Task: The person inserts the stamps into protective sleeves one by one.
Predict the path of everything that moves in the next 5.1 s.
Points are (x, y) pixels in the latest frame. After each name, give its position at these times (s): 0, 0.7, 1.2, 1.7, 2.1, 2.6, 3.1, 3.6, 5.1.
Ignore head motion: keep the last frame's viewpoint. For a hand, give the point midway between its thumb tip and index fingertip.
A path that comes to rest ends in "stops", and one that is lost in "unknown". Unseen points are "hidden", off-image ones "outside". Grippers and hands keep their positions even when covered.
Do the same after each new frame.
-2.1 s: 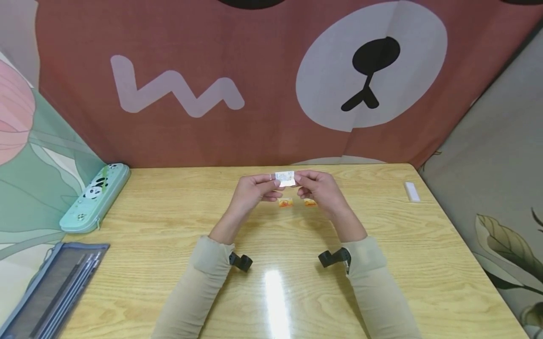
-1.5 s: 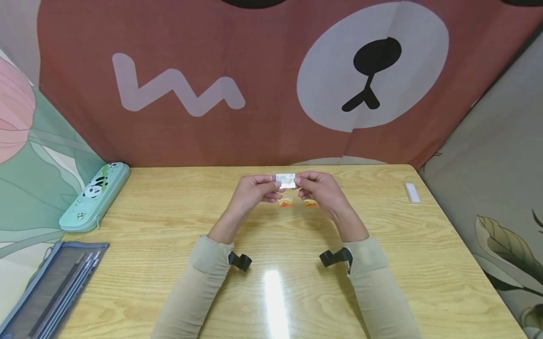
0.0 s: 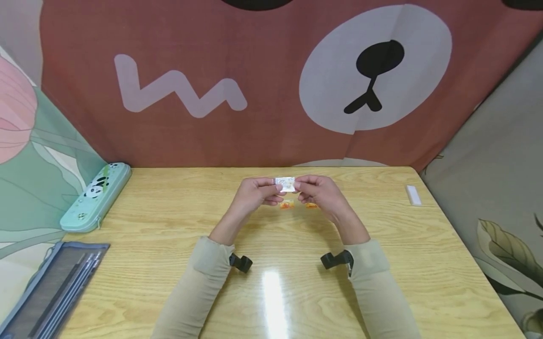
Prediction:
white stamp in clear sleeve: (285, 184) (275, 182) (282, 189) (268, 186) (259, 187) (259, 188) hidden hidden hidden
left hand: (284, 187) (272, 181) (278, 187) (263, 183) (258, 184) (255, 170) (279, 179) (286, 184) (284, 185)
right hand: (296, 183) (298, 182) (288, 192) (295, 184) (305, 182) (308, 183) (300, 195) (294, 202) (293, 202)

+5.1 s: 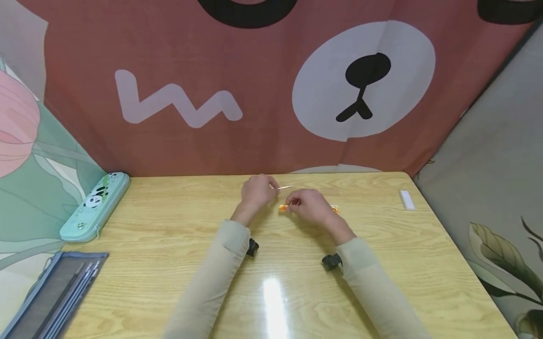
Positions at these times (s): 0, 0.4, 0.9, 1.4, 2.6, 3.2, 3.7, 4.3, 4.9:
orange and yellow stamp: (284, 208) (295, 185) stops
clear plastic sleeve: (283, 189) (275, 183) (272, 185) (278, 188) (271, 189) (276, 189) stops
left hand: (280, 191) (273, 186) (270, 185) (273, 184) (276, 187) stops
right hand: (289, 207) (298, 187) stops

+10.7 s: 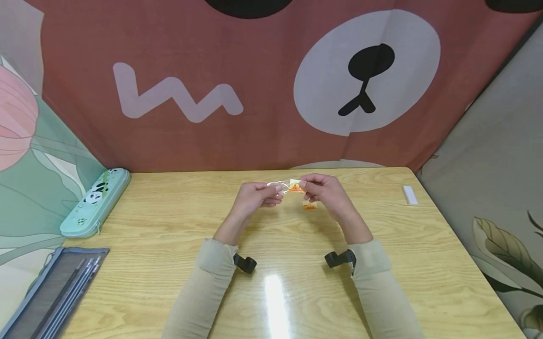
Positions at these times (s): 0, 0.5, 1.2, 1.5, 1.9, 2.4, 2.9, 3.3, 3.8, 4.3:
orange and yellow stamp: (297, 186) (297, 187) (293, 190) (292, 192) (291, 187) (289, 189) stops

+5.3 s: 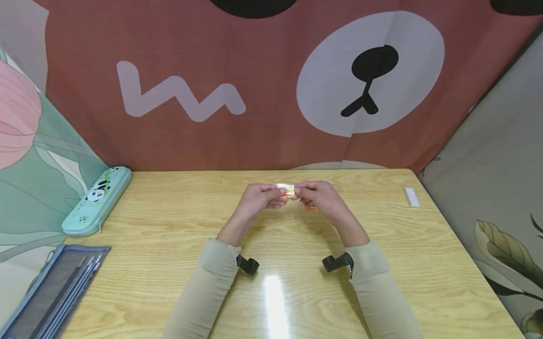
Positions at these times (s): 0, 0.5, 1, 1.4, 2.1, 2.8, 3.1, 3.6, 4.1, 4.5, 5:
left hand: (289, 191) (289, 192) (290, 194) (289, 187) (287, 188) (286, 186) (285, 190) (285, 188) (300, 183) (307, 185) (309, 189)
right hand: (295, 190) (296, 191) (297, 190) (300, 187) (310, 181) (317, 194) (316, 200) (316, 203) (315, 205) stops

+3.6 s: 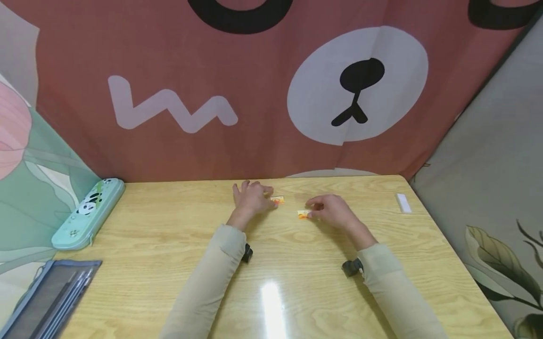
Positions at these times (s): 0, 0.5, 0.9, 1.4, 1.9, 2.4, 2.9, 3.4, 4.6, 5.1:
orange and yellow stamp: (304, 214) (304, 214) (304, 214) (304, 216) (304, 216) (314, 197) (299, 193) (298, 191) stops
clear plastic sleeve: hidden hidden hidden hidden hidden (301, 193) (275, 180) (275, 194) stops
left hand: (278, 196) (293, 191) (300, 193) (302, 196) (306, 198) (301, 195) (284, 184) (279, 191) stops
right hand: (309, 210) (309, 212) (308, 215) (308, 216) (310, 218) (315, 199) (304, 190) (302, 190) stops

